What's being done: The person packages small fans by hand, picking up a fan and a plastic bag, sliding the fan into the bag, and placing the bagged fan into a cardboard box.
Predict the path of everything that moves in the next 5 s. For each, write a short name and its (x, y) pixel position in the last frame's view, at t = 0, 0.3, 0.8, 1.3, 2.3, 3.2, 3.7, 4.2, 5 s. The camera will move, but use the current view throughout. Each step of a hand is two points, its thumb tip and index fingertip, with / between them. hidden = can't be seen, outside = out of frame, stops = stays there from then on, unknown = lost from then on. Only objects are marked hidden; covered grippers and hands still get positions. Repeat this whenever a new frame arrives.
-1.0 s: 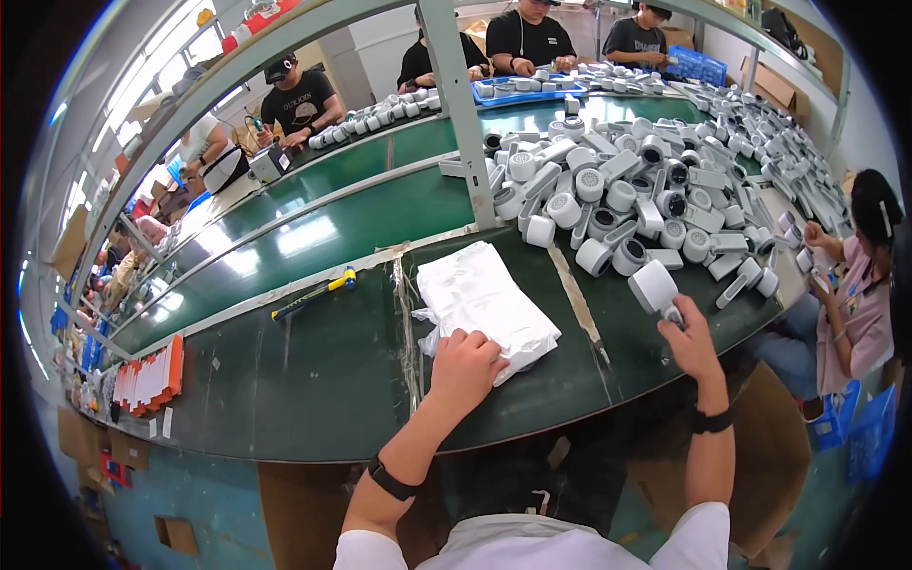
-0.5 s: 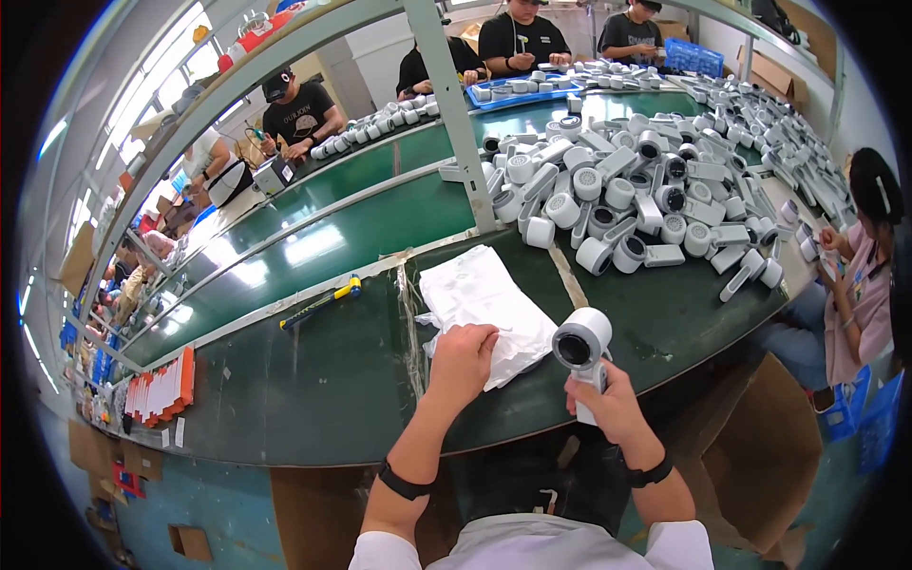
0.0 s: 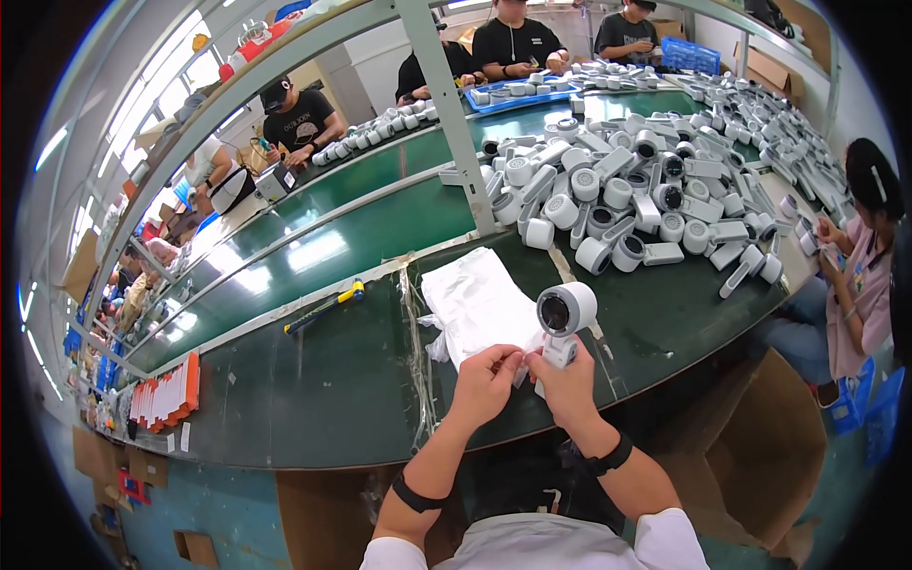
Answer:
white handheld fan: (563, 326) (569, 326) (570, 342) (555, 396) (535, 392) (547, 345) (516, 340) (433, 353) (315, 384)
translucent plastic bag: (486, 313) (487, 316) (488, 318) (494, 315) (499, 323) (538, 342) (518, 349) (439, 357) (314, 382)
left hand: (518, 356)/(519, 355) (491, 339)/(496, 338) (492, 344)/(488, 333) (522, 355)/(517, 346) (507, 351)/(503, 351) (543, 395)/(544, 387) (505, 376)/(507, 358) (434, 375)/(445, 367) (321, 399)/(293, 394)
right hand: (528, 355)/(539, 346) (538, 356)/(547, 341) (549, 370)/(558, 356) (565, 422)/(573, 344) (542, 409)/(538, 359) (541, 360)/(558, 329) (531, 349)/(526, 339) (486, 394)/(488, 385) (572, 349)/(573, 343)

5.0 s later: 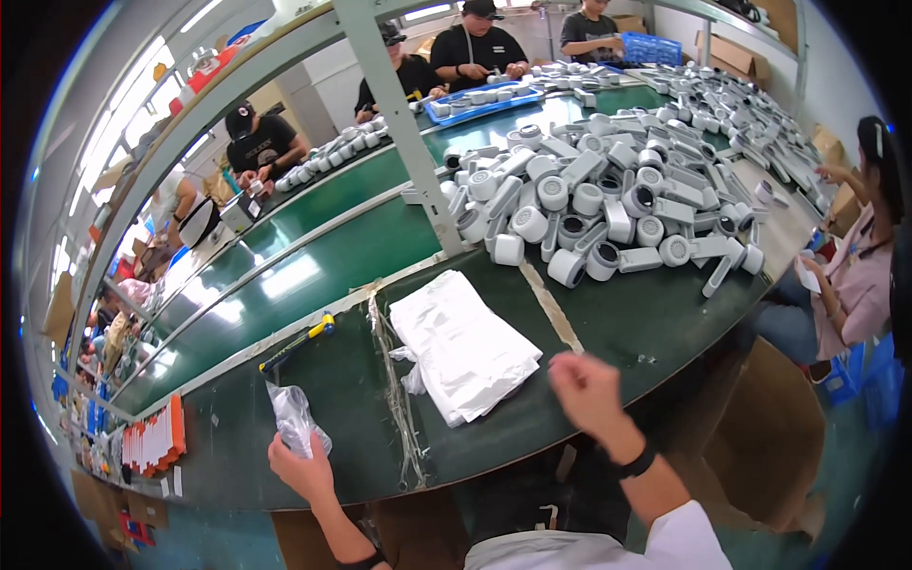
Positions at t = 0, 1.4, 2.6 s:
white handheld fan: (725, 264) (744, 275) (751, 274)
left hand: (305, 436)/(276, 434) (358, 450)/(348, 444) (448, 429)/(434, 409)
right hand: (555, 368)/(556, 361) (742, 303)/(755, 293) (740, 306)/(748, 290)

